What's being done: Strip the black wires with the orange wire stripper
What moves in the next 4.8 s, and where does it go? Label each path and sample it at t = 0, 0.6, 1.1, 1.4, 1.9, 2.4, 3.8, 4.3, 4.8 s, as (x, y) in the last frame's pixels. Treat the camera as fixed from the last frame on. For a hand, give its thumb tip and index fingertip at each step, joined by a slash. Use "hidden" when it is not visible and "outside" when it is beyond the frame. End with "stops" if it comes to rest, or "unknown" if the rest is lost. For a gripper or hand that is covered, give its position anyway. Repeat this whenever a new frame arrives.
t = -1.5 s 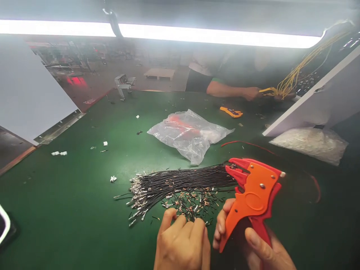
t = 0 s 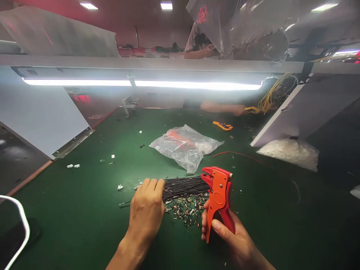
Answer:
orange wire stripper: (218, 195) (221, 195) (214, 193) (200, 182) (231, 162) (231, 134) (248, 160) (220, 142) (221, 139)
single black wire: hidden (171, 177) (170, 203) (172, 204) (196, 213) (198, 206) (188, 177) (199, 169) (197, 188)
left hand: (152, 193)/(162, 194) (162, 180)/(161, 185) (169, 208)/(160, 210) (164, 217)/(151, 220) (171, 256)/(165, 255) (194, 237)/(183, 240) (164, 179)/(164, 186) (202, 241)/(208, 242) (193, 208)/(191, 207)
right hand: (214, 219)/(205, 210) (216, 218)/(206, 208) (212, 220)/(203, 210) (194, 199)/(191, 190) (227, 178)/(212, 172) (224, 154)/(209, 145) (248, 178)/(236, 170) (220, 160)/(213, 152) (217, 159)/(211, 152)

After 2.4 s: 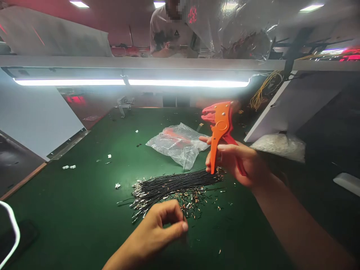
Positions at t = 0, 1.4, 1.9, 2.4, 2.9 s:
orange wire stripper: (222, 129) (239, 153) (214, 138) (213, 134) (219, 125)
single black wire: (192, 197) (183, 171) (194, 165) (192, 182) (176, 170)
left hand: (189, 226)/(179, 229) (160, 175)/(160, 181) (197, 229)/(203, 230) (189, 201)/(188, 201) (189, 194)/(186, 209)
right hand: (216, 147)/(202, 140) (240, 170)/(229, 164) (214, 154)/(207, 148) (210, 153)/(204, 147) (214, 148)/(206, 139)

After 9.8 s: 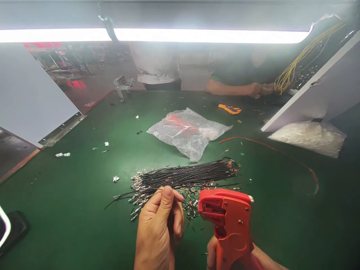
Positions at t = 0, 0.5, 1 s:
left hand: (171, 180)/(182, 201) (167, 179)/(184, 189) (173, 183)/(189, 192)

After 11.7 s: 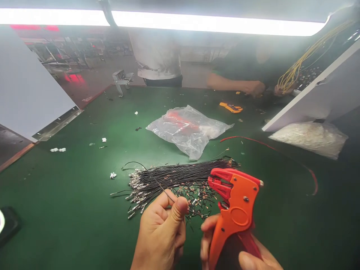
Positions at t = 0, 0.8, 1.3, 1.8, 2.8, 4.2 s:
orange wire stripper: (238, 214) (270, 200) (256, 189) (213, 200) (220, 201) (220, 201)
single black wire: (162, 188) (223, 236) (220, 224) (217, 213) (218, 217) (210, 214)
left hand: (187, 192)/(179, 214) (220, 233)/(238, 228) unknown
right hand: (242, 261)/(207, 230) (254, 235)/(231, 212) (241, 207)/(233, 199) (217, 215)/(225, 190) (233, 218)/(227, 223) (221, 208)/(215, 213)

